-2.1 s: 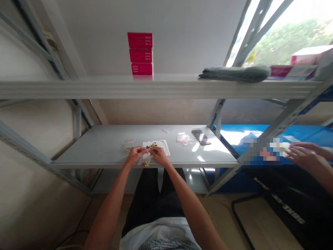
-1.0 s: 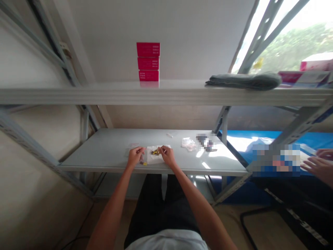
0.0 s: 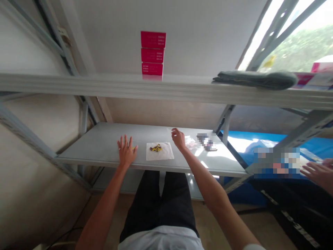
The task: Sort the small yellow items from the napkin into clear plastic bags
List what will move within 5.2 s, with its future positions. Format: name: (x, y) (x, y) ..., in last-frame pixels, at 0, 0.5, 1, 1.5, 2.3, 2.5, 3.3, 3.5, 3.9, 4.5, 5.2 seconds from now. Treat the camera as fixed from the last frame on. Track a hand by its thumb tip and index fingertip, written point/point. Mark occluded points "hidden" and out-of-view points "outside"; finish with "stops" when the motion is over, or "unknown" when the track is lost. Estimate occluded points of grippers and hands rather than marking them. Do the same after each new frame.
small clear zip bag: (171, 133) (151, 147) (151, 151) (148, 151) (150, 152) (150, 153) (147, 151) (148, 151) (150, 152) stops
left hand: (138, 147)/(133, 138) (155, 150)/(151, 140) (157, 154)/(153, 145) (152, 150)/(148, 144) (154, 153)/(152, 146) (155, 155)/(154, 148) (152, 151)/(149, 144) (153, 152)/(150, 145) (155, 154)/(153, 147) (153, 152)/(151, 146) (156, 155)/(154, 147)
right hand: (173, 135)/(170, 131) (156, 147)/(154, 145) (156, 150)/(155, 149) (169, 145)/(167, 142) (157, 149)/(155, 149) (155, 152)/(153, 152) (159, 150)/(156, 150) (158, 151)/(156, 150) (157, 150)/(156, 150) (162, 148)/(159, 147) (160, 150)/(159, 149)

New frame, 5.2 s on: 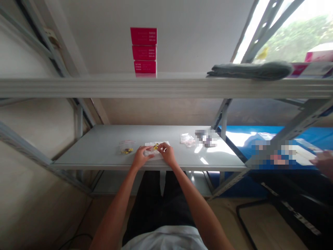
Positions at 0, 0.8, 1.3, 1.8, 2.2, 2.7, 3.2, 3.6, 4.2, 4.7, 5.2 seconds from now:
small clear zip bag: (148, 153) (140, 150) (147, 151) (150, 153) (143, 151) (149, 153) (145, 151) (147, 153) (150, 154) (150, 155) (151, 157)
left hand: (155, 155)/(152, 147) (144, 146)/(140, 142) (153, 152)/(149, 146) (156, 156)/(153, 149) (147, 148)/(144, 143) (157, 156)/(154, 149) (151, 150)/(147, 145) (153, 152)/(149, 146) (156, 156)/(152, 149) (151, 149)/(150, 149) (152, 149)/(152, 151)

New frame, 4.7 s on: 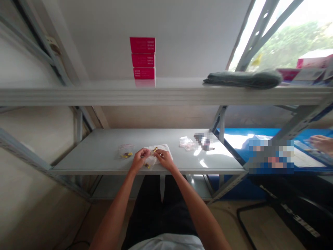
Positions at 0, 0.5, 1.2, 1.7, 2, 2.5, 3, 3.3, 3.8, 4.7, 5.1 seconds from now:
small clear zip bag: (150, 160) (151, 161) (149, 161) (151, 163) (151, 163) (145, 161) (130, 153) (129, 153) (125, 152) stops
small clear zip bag: hidden hidden hidden hidden hidden hidden (185, 142) (182, 143) (153, 153) (146, 155) (147, 156)
left hand: (151, 153)/(150, 153) (152, 153)/(151, 154) (149, 153)/(149, 155) (152, 155)/(151, 156) (152, 156)/(152, 157) (146, 152)/(145, 154) (129, 148)/(127, 142) (136, 151)/(133, 144) (157, 157)/(156, 147) (152, 158)/(149, 149) (153, 158)/(149, 149)
right hand: (155, 153)/(154, 157) (153, 154)/(152, 156) (154, 154)/(154, 156) (154, 156)/(152, 158) (155, 156)/(153, 159) (158, 153)/(156, 155) (184, 145)/(182, 146) (182, 138)/(180, 139) (155, 150)/(156, 150) (159, 150)/(158, 150) (152, 154)/(149, 153)

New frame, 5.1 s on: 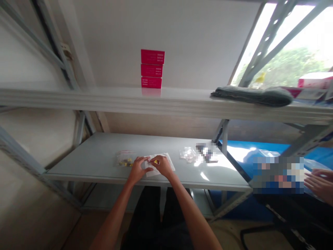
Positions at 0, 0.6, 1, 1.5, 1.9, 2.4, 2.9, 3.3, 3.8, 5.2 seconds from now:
small clear zip bag: (147, 165) (143, 161) (143, 162) (143, 163) (144, 163) (144, 163) (145, 163) (140, 161) (145, 164) (144, 164)
left hand: (153, 167)/(150, 158) (147, 162)/(143, 152) (149, 164)/(146, 156) (150, 165)/(146, 157) (150, 164)/(146, 157) (150, 165)/(146, 157) (150, 165)/(147, 157) (143, 158)/(142, 153) (151, 166)/(148, 157) (151, 165)/(147, 157)
right hand: (153, 163)/(149, 162) (161, 155)/(158, 154) (160, 156)/(159, 156) (161, 157)/(160, 158) (161, 156)/(159, 156) (160, 159)/(157, 159) (149, 161)/(146, 160) (165, 161)/(162, 159) (158, 161)/(156, 157) (160, 159)/(158, 159)

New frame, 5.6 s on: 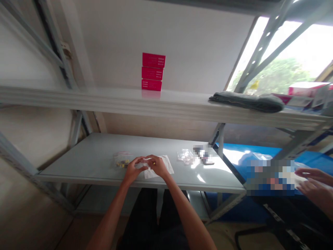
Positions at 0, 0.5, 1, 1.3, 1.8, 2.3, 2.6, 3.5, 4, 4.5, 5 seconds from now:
small clear zip bag: (142, 166) (138, 164) (138, 167) (140, 166) (143, 165) (143, 167) (146, 168) (151, 173) stops
left hand: (147, 166)/(144, 158) (143, 161)/(140, 158) (143, 162)/(137, 159) (146, 165)/(143, 161) (148, 167)/(145, 161) (148, 167)/(145, 161) (151, 170)/(148, 162) (148, 164)/(147, 165) (151, 163)/(150, 165) stops
right hand: (148, 163)/(144, 160) (154, 160)/(150, 160) (157, 163)/(155, 164) (157, 162)/(155, 162) (152, 161)/(150, 161) (157, 164)/(155, 165) (152, 165)/(150, 167) (154, 163)/(154, 167) (154, 164)/(154, 165) (153, 165)/(152, 167) (154, 165)/(153, 167)

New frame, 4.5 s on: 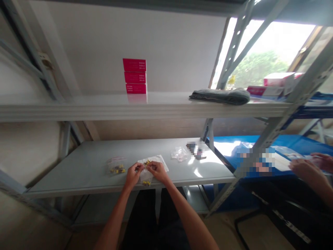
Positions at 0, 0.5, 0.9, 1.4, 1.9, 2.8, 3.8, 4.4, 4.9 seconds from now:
small clear zip bag: (146, 176) (147, 176) (146, 176) (145, 174) (145, 174) (120, 165) hidden (117, 165) (117, 165)
small clear zip bag: hidden hidden hidden hidden hidden hidden (180, 152) (134, 164) (143, 165)
left hand: (145, 165)/(144, 168) (145, 166)/(144, 168) (145, 166)/(144, 168) (144, 166)/(143, 168) (145, 167)/(145, 168) (122, 156)/(119, 158) (125, 164)/(120, 157) (134, 163)/(132, 156) (145, 170)/(145, 161)

